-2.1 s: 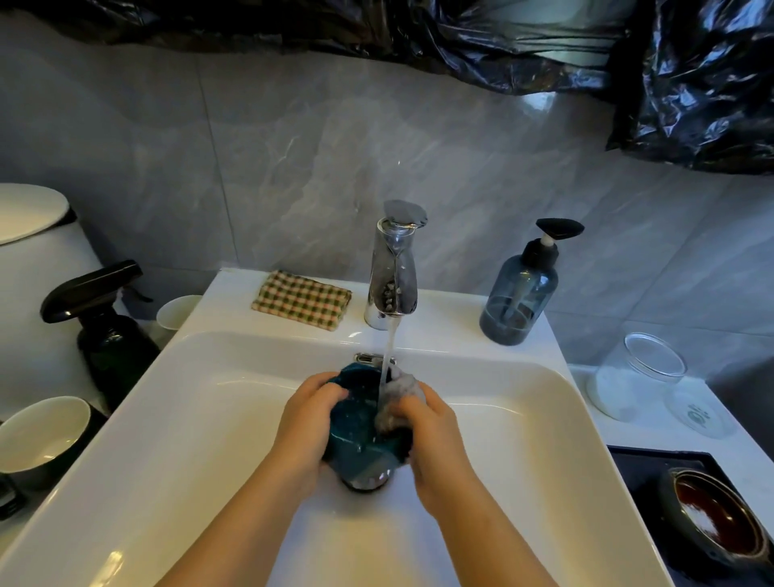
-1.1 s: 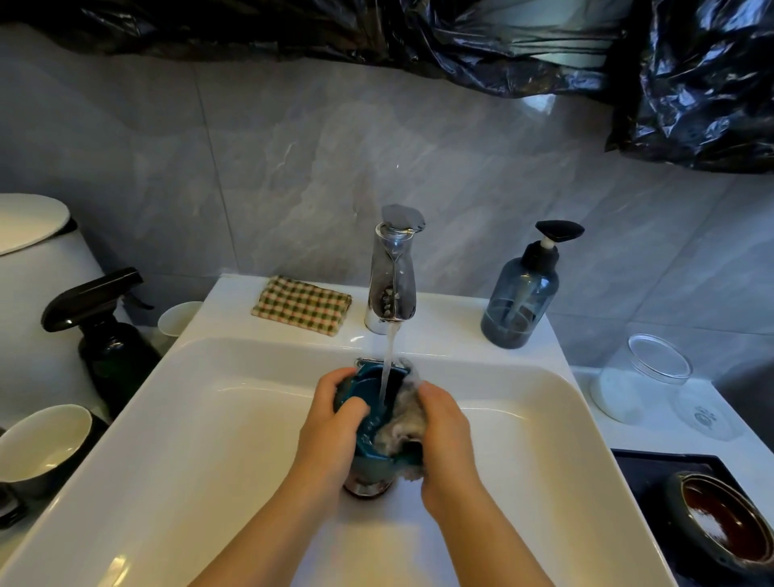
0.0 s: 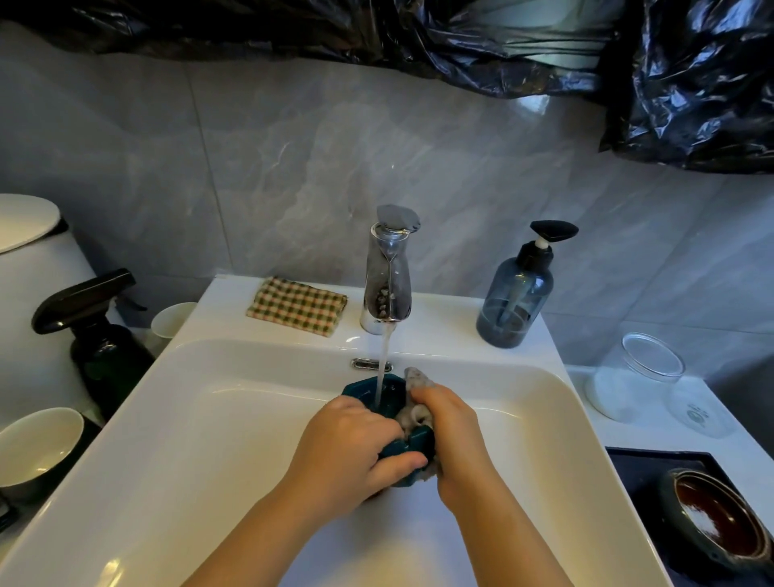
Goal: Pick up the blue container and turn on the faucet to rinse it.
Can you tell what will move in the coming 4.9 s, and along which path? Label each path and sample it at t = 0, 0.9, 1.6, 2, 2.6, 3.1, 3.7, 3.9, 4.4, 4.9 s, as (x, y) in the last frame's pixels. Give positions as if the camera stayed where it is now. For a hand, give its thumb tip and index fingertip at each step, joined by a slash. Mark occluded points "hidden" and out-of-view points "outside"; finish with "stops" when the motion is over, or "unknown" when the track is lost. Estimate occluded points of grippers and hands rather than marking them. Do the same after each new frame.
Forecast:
teal faceted ceramic container: (387, 424) (372, 422) (368, 422) (371, 424) (358, 407) (372, 435) (378, 422) (372, 431) (361, 412) (363, 440)
grey cleaning cloth: (415, 405) (408, 381) (387, 369) (394, 371) (386, 387) (387, 375) (413, 403) (377, 378) (380, 369) (369, 385)
left hand: (425, 457)/(386, 466) (352, 366)/(380, 371) (370, 355)/(385, 379) (361, 355)/(379, 366) (338, 355)/(369, 371) (369, 364)/(385, 385) (363, 362)/(371, 397) (364, 370)/(375, 394) (344, 353)/(368, 363) (362, 371)/(372, 393)
right hand: (409, 381)/(400, 401) (392, 367)/(385, 355) (375, 350)/(365, 352) (375, 363)/(369, 347) (374, 391)/(395, 373) (395, 364)/(369, 350) (399, 367)/(381, 367) (390, 374)/(366, 356) (374, 369)/(368, 336) (379, 367)/(361, 364)

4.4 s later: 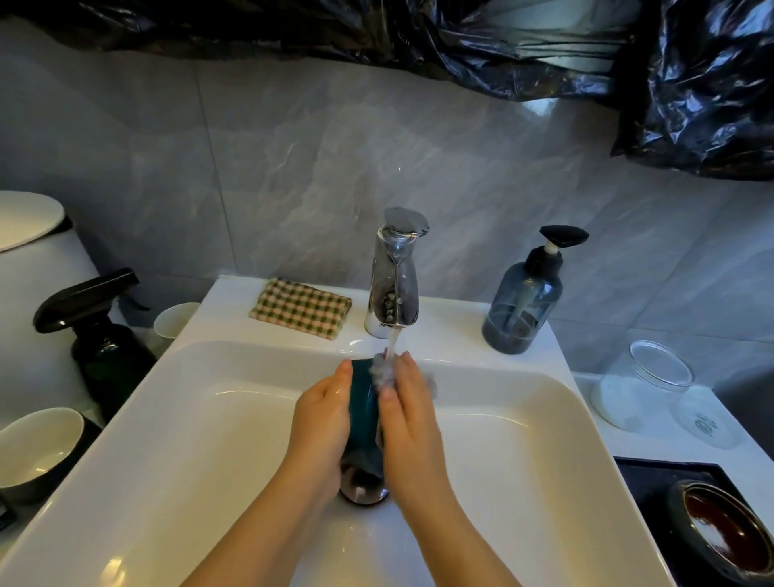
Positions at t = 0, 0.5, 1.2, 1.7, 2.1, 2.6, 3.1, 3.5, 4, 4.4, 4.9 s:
teal faceted ceramic container: (365, 418) (367, 447) (388, 412) (366, 412) (363, 436) (368, 400) (382, 402) (380, 414) (369, 412) (352, 411) (360, 410)
grey cleaning cloth: (386, 374) (374, 391) (416, 479) (391, 385) (385, 380) (392, 475) (392, 481) (417, 470) (404, 448) (429, 416) (465, 388)
left hand: (348, 357)/(373, 367) (367, 376)/(376, 398) (359, 366)/(396, 381) (341, 354)/(370, 371) (354, 359)/(382, 377) (328, 353)/(356, 363) (356, 359)/(382, 368) (381, 367)/(382, 378) (366, 363)/(386, 389) (333, 367)/(382, 387) (341, 371)/(385, 382)
right hand: (380, 375)/(374, 341) (384, 372)/(366, 369) (425, 359)/(392, 379) (386, 376)/(389, 348) (391, 380)/(382, 353) (414, 381)/(373, 385) (418, 373)/(374, 386) (420, 372)/(392, 379) (410, 366)/(373, 374) (459, 363)/(446, 375) (486, 352)/(500, 346)

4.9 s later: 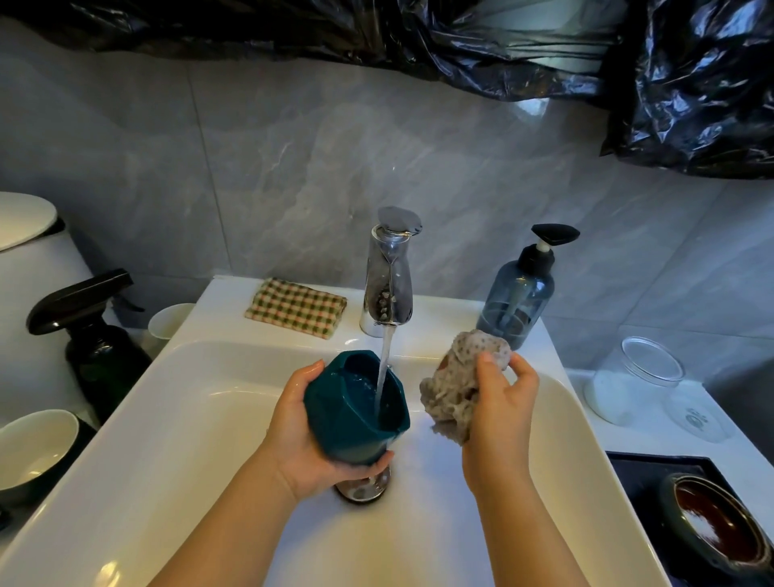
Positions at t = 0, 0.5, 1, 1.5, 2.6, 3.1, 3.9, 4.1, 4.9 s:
teal faceted ceramic container: (356, 408) (345, 410) (341, 404) (347, 406) (362, 421) (372, 441) (384, 409) (385, 408) (384, 415)
grey cleaning cloth: (460, 385) (379, 394) (374, 393) (382, 405) (404, 396) (401, 387) (423, 478) (419, 477) (435, 485)
left hand: (337, 370)/(381, 380) (337, 365)/(375, 381) (327, 358)/(370, 382) (337, 361)/(373, 386) (358, 380)/(393, 396) (390, 393)/(382, 390) (361, 402)/(363, 392) (353, 392)/(354, 392) (365, 382)/(356, 378)
right hand: (479, 349)/(494, 343) (342, 434)/(342, 434) (331, 448)/(348, 429) (364, 432)/(360, 391) (390, 378)/(390, 339) (404, 394)/(396, 361) (426, 381)/(399, 400) (436, 382)/(398, 403) (424, 395)/(409, 411)

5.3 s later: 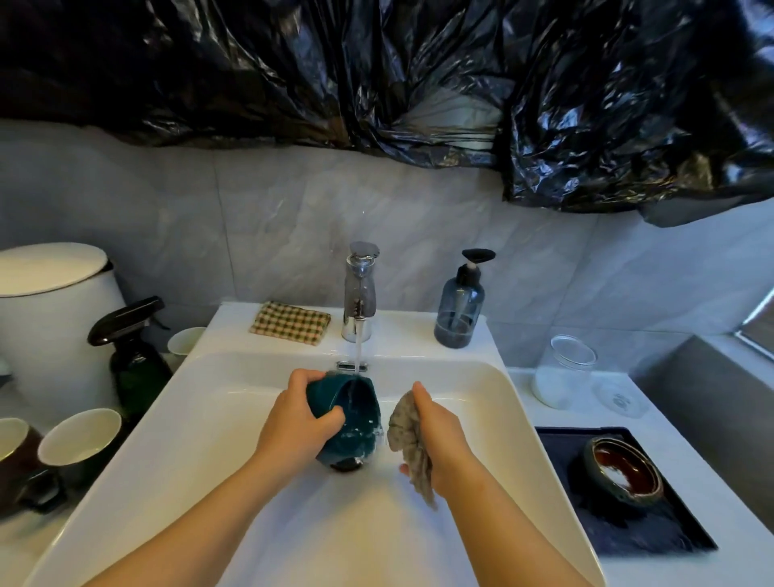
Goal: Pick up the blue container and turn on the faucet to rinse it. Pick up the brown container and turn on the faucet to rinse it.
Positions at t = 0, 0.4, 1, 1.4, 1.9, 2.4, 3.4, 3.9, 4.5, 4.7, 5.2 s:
teal faceted ceramic container: (346, 418) (345, 402) (333, 415) (317, 423) (295, 406) (291, 325) (292, 313) stops
grey cleaning cloth: (411, 442) (409, 463) (418, 465) (419, 474) (417, 464) (386, 405) (405, 416) (520, 461) (734, 509) (708, 508) (707, 474)
round brown ceramic container: (622, 473) (622, 473) (622, 473) (622, 473) (622, 473) (622, 473) (622, 473) (622, 473) (624, 472) (606, 472) (611, 429)
left hand: (340, 405)/(324, 374) (350, 423)/(345, 364) (304, 483)/(330, 418) (315, 401)/(303, 373) (272, 394)/(270, 396) (274, 319)/(261, 325) (287, 342)/(285, 341) (464, 399)/(467, 403) (616, 456)/(604, 448) (605, 465)/(567, 449) (600, 419)/(582, 418)
right hand: (414, 386)/(394, 414) (398, 430)/(394, 444) (405, 410)/(399, 425) (403, 425)/(415, 449) (403, 418)/(413, 440) (378, 367)/(380, 380) (395, 389)/(395, 390) (507, 430)/(507, 432) (712, 473)/(742, 486) (687, 470)/(696, 478) (688, 426)/(704, 441)

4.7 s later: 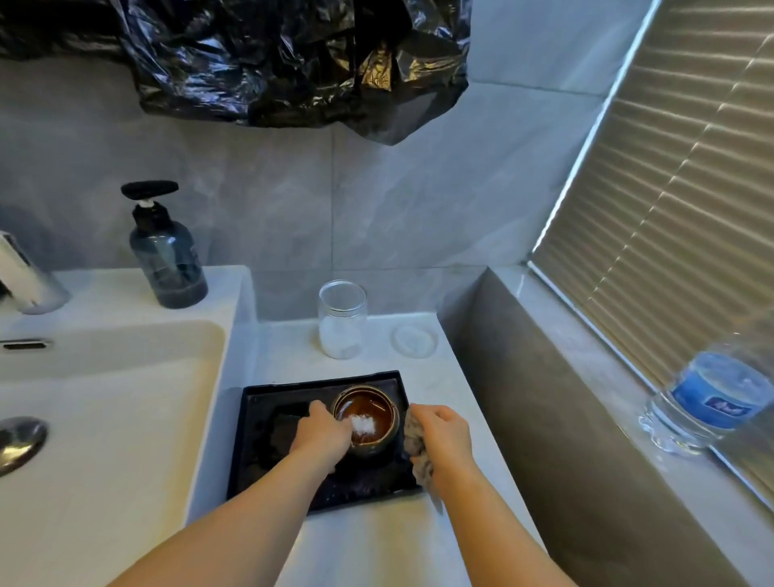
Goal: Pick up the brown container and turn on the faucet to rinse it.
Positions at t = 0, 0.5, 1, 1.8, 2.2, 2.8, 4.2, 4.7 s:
grey cleaning cloth: (417, 448) (400, 418) (176, 412) (50, 393) (58, 409) (70, 411) (3, 402) outside
round brown ceramic container: (364, 420) (354, 378) (146, 361) outside outside (20, 386) outside outside
left hand: (345, 417)/(321, 403) (326, 372)/(315, 372) (101, 352)/(103, 344) outside outside outside outside outside
right hand: (410, 412)/(412, 420) (398, 369)/(401, 384) (178, 361)/(177, 377) (41, 345)/(63, 349) (45, 363)/(78, 348) (59, 356)/(93, 350) (2, 364)/(15, 370) (16, 335)/outside

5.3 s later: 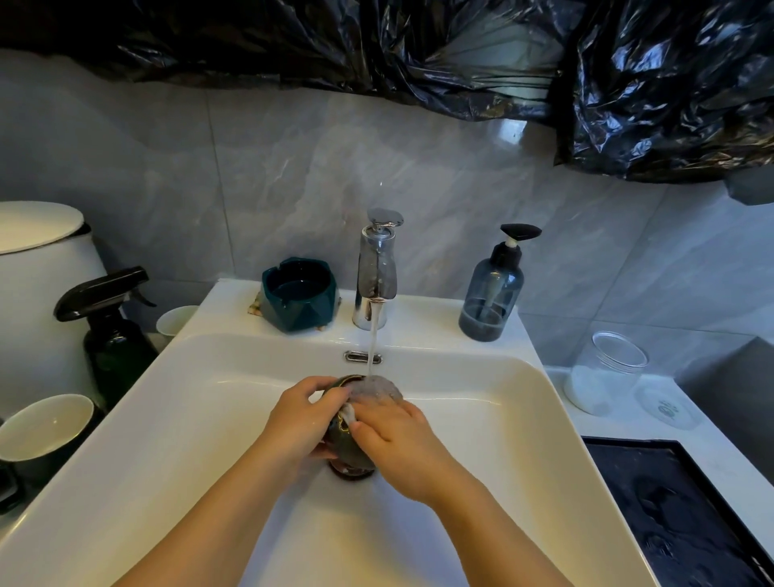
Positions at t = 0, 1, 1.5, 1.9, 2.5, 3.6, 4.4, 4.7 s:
grey cleaning cloth: (373, 392) (362, 406) (358, 400) (366, 390) (361, 394) (359, 420) (417, 393) (367, 419)
left hand: (349, 383)/(349, 378) (335, 372)/(342, 366) (339, 376)/(346, 369) (346, 377)/(354, 371) (342, 380)/(347, 372) (346, 386)/(353, 379) (354, 386)/(345, 377) (338, 378)/(328, 370)
right hand: (347, 407)/(327, 403) (356, 437)/(355, 414) (334, 445)/(345, 414) (330, 463)/(338, 401) (337, 454)/(339, 413) (344, 459)/(350, 430) (431, 347)/(436, 348) (341, 428)/(346, 401)

